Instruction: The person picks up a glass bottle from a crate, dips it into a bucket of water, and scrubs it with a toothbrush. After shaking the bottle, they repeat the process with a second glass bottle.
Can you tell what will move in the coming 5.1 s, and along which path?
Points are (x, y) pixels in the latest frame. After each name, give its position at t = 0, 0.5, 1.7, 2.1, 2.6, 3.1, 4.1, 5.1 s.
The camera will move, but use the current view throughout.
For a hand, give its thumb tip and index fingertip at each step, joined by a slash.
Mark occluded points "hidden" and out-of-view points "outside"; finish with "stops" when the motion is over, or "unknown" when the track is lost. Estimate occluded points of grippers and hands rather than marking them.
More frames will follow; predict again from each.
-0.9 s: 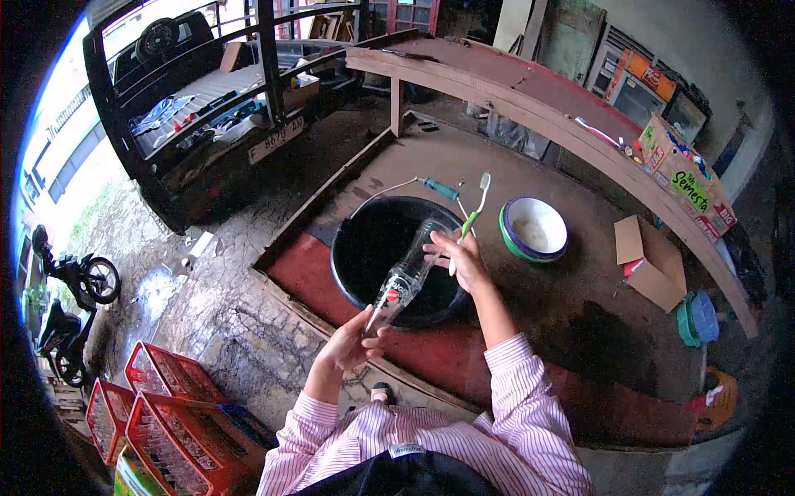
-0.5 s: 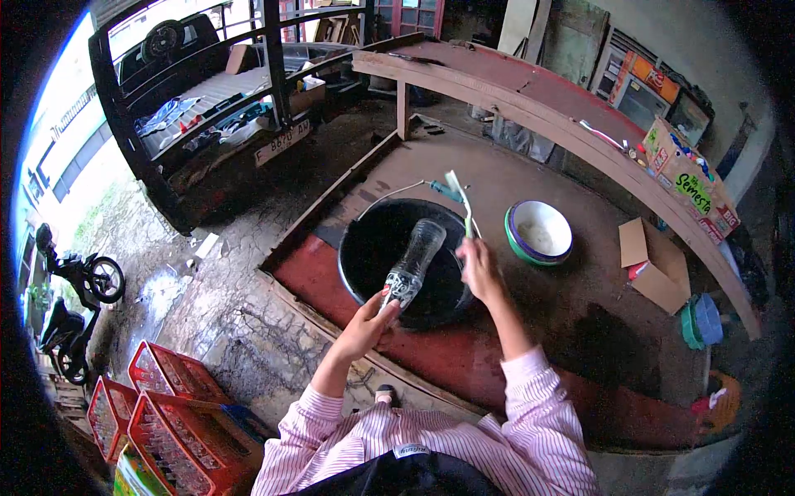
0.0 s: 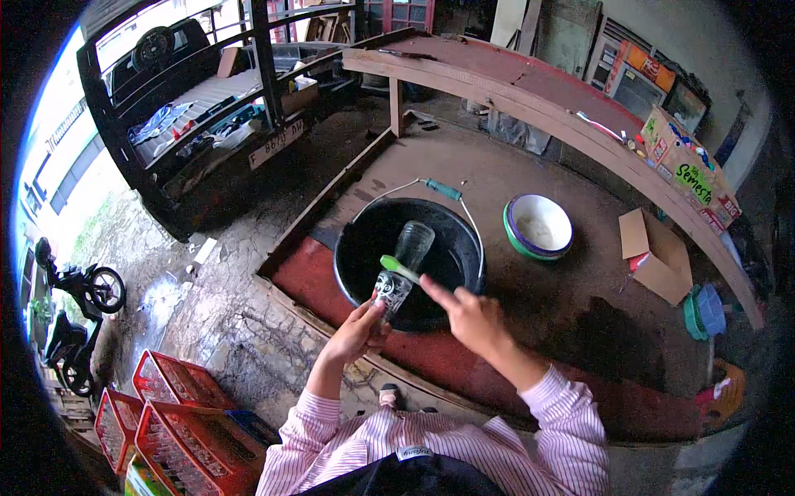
clear glass bottle: (401, 269) (411, 276) (419, 272) (422, 274) (405, 266) (407, 260) (419, 262) (415, 259)
green and white toothbrush: (419, 280) (471, 235) (477, 224) (477, 224) (454, 256) (450, 261) (440, 260) (476, 236)
left hand: (379, 299)/(387, 300) (389, 301)/(396, 300) (379, 301)/(425, 306) (412, 312)/(404, 288) (384, 298)/(389, 296) (380, 288)/(393, 293) (382, 283)/(428, 287) (392, 289)/(426, 286)
right hand: (459, 293)/(430, 272) (482, 260)/(476, 228) (440, 240)/(448, 245) (433, 244)/(450, 238) (471, 284)/(461, 248) (466, 290)/(464, 256) (457, 289)/(454, 254) (469, 252)/(468, 268)

